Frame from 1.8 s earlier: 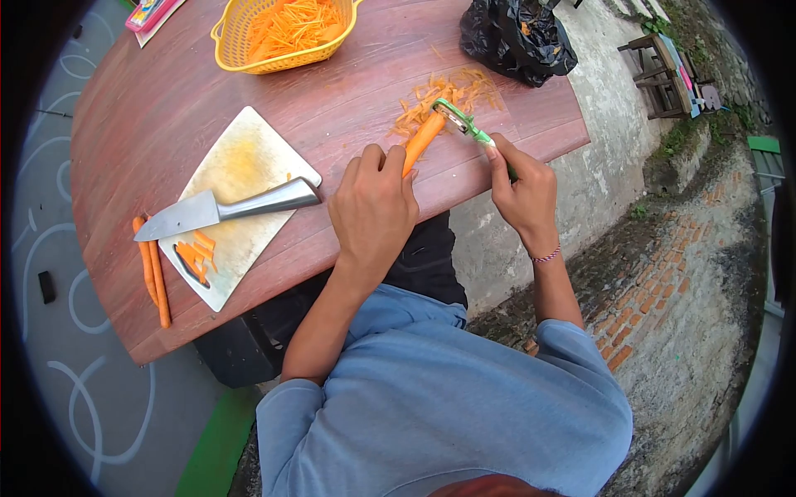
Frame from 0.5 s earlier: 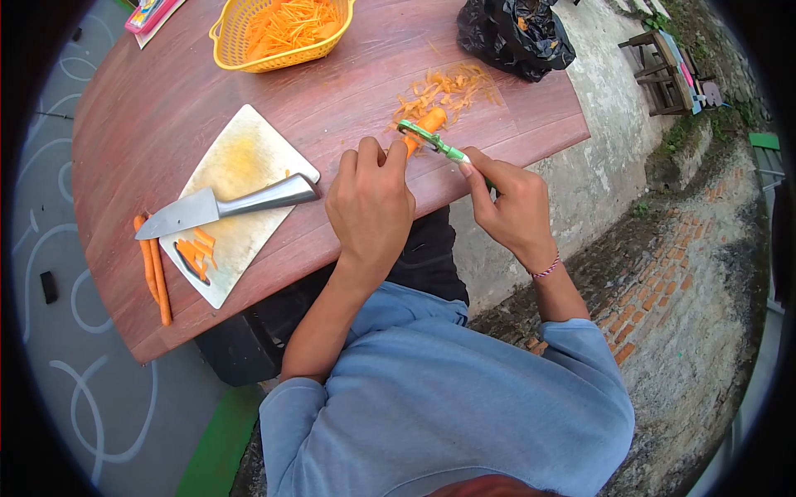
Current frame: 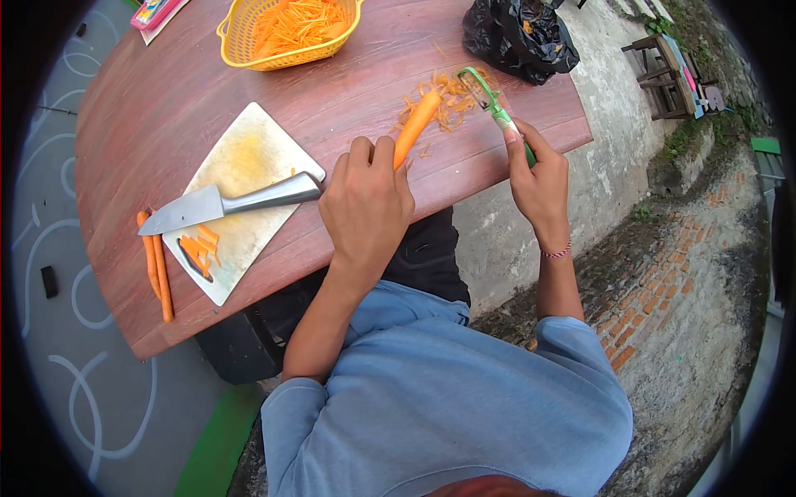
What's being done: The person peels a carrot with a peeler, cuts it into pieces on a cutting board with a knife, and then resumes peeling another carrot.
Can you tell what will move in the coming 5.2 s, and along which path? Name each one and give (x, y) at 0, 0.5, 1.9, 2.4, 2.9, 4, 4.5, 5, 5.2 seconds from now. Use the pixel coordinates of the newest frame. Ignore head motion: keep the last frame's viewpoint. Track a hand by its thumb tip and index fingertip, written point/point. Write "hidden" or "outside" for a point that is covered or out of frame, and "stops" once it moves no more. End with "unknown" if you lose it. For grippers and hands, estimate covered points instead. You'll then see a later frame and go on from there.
green vegetable peeler: (496, 111) (505, 96) (462, 69) (466, 76) (464, 89) (292, 170) (432, 109) (538, 77) (517, 79)
peeled carrot: (412, 132) (414, 136) outside (290, 6) stops
curved tapered carrot: (149, 256) (149, 256) (149, 256) (149, 256) (155, 256) (94, 342) (291, 178) (464, 144) (455, 149)
left hand: (402, 164)/(389, 158) (408, 160)/(387, 158) outside (87, 223)/(86, 220) (161, 282)/(152, 282) (80, 359)/(77, 340) (287, 213)/(267, 142) (434, 190)/(421, 149) (431, 188)/(423, 163)
right hand: (507, 133)/(508, 122) (497, 117)/(494, 122) (466, 97)/(474, 87) (480, 102)/(483, 99) (482, 105)/(483, 97) (299, 204)/(300, 170) (418, 146)/(419, 143) (519, 99)/(511, 108) (503, 103)/(499, 115)

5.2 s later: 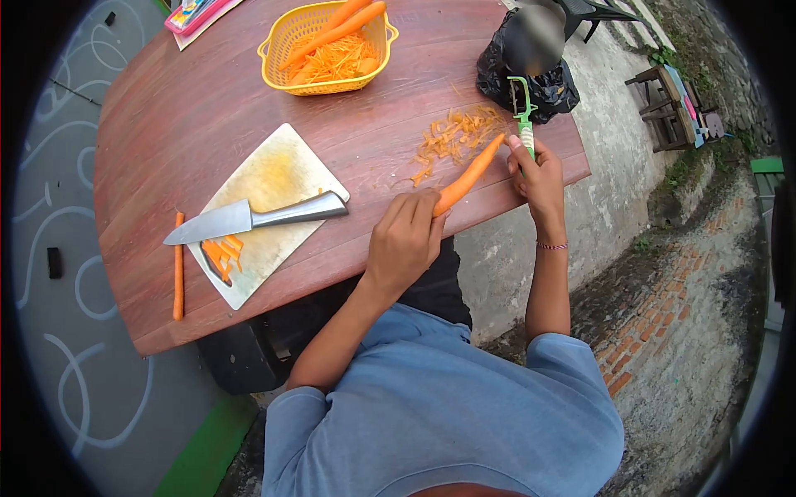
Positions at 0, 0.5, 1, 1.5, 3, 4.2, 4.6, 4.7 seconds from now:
green vegetable peeler: (524, 119) (457, 203) (501, 157) (454, 196) (480, 156) (497, 143) (494, 153) (485, 160)
curved tapered carrot: (466, 181) (451, 171) (449, 174) (453, 169) (442, 163) stops
left hand: (444, 215)/(440, 192) (435, 202)/(422, 191) (429, 202)/(420, 190) (429, 201)/(418, 189) (425, 190)/(409, 180) (424, 193)/(410, 181) stops
right hand: (510, 141)/(506, 152) (474, 225)/(473, 207) (513, 182)/(513, 166) (476, 214)/(472, 196) (502, 179)/(497, 159) (512, 169)/(508, 150) (501, 185)/(498, 164) (504, 183)/(503, 159)

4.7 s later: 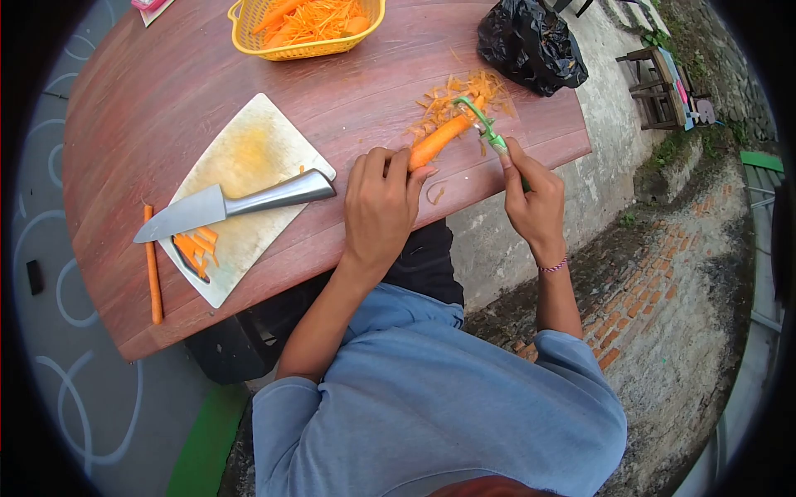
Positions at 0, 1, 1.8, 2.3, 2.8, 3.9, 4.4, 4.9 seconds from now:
green vegetable peeler: (489, 133) (441, 162) (472, 136) (486, 131) (480, 134) (490, 131) (501, 126) (493, 134)
right hand: (509, 160)/(510, 133) (467, 189)/(459, 162) (495, 167)/(491, 144) (499, 160)/(500, 129) (500, 160)/(500, 140) (506, 150)/(502, 135) (515, 147)/(514, 131) (512, 152)/(509, 135)

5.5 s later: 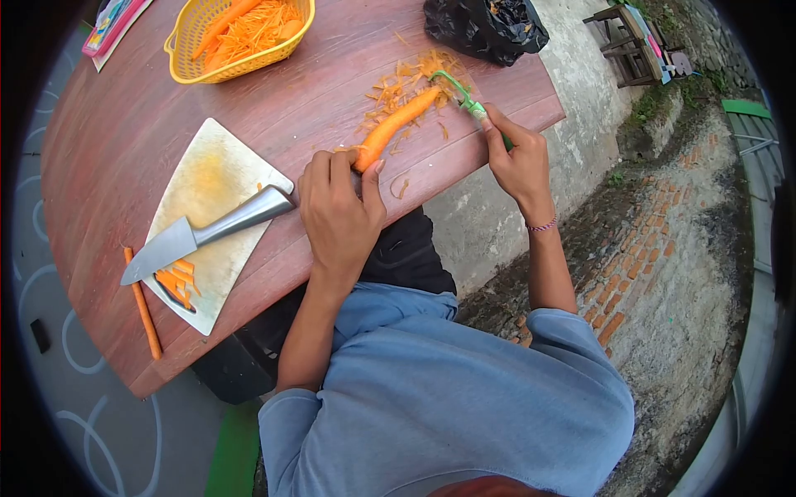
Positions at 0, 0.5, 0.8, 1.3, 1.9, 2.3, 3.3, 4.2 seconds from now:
green vegetable peeler: (469, 103) (446, 116) (429, 125) (420, 126) (433, 116) (400, 150) (452, 104) (440, 114)
right hand: (484, 129)/(481, 110) (471, 136)/(471, 115) (456, 148)/(453, 122) (445, 160)/(437, 132) (450, 152)/(444, 130) (435, 175)/(426, 153) (469, 135)/(463, 112) (460, 146)/(455, 125)

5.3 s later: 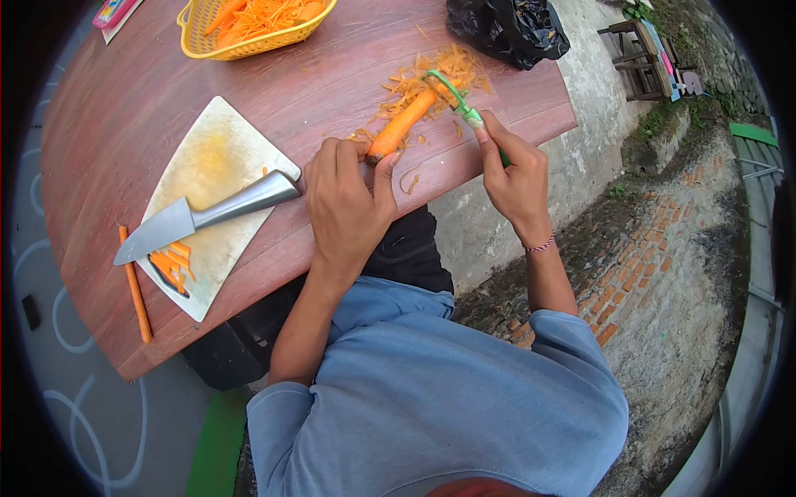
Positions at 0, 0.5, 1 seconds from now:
green vegetable peeler: (461, 106) (468, 108) (421, 149)
right hand: (483, 132)/(483, 110) (483, 132)/(482, 113) (448, 174)/(445, 143)

